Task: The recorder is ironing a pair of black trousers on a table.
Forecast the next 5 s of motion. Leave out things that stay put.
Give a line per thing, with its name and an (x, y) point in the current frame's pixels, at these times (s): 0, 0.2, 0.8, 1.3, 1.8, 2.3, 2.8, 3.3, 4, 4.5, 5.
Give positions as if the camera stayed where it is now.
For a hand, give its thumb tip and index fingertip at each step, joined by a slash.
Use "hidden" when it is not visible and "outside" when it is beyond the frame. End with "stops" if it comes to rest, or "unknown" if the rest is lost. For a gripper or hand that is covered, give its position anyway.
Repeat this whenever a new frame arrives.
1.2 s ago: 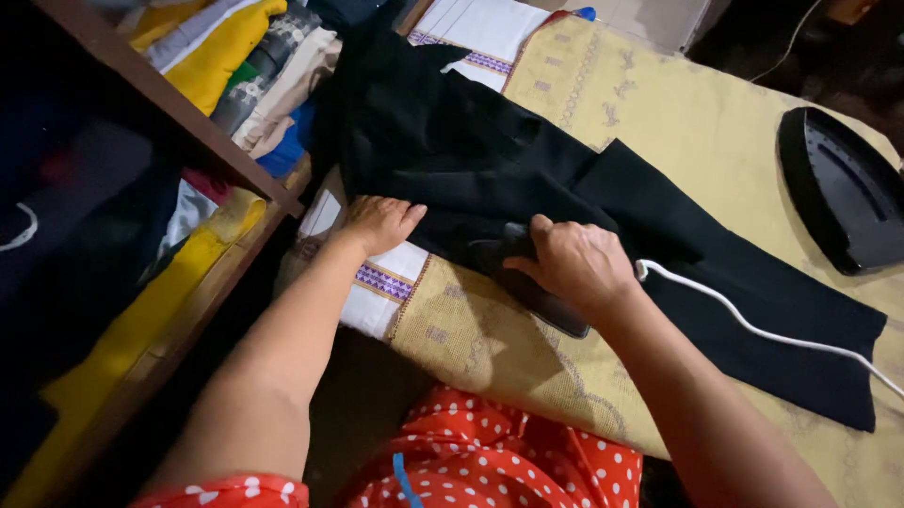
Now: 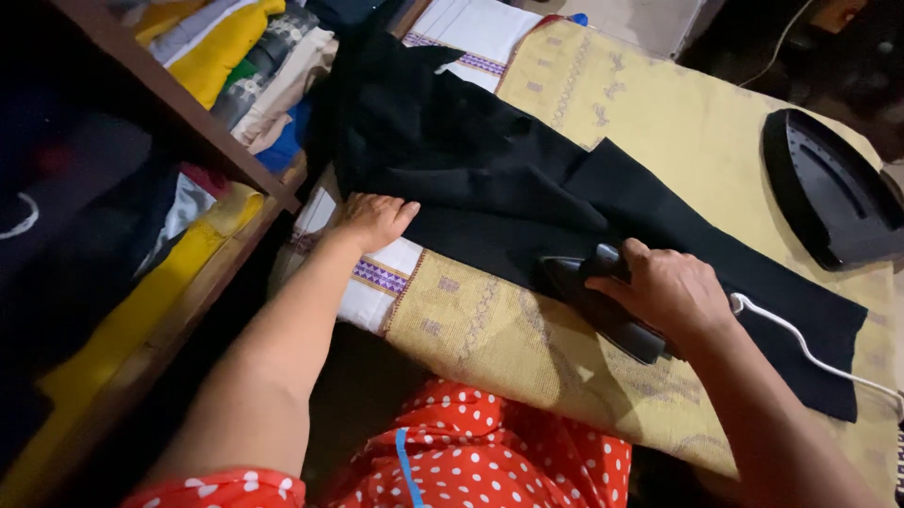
black clothes iron with white cord: (619, 302) (620, 303) (663, 319) (664, 319) (671, 324) (673, 326) (681, 325) (684, 327) (711, 334) (759, 357) (760, 350)
right hand: (592, 282)/(631, 266) (595, 284)/(632, 263) (641, 296)/(680, 275) (642, 296)/(680, 275) (650, 298)/(690, 278) (652, 300)/(691, 278) (659, 296)/(703, 282) (660, 299)/(705, 286) (686, 301)/(728, 288) (743, 326)/(789, 322) (748, 325)/(792, 321)

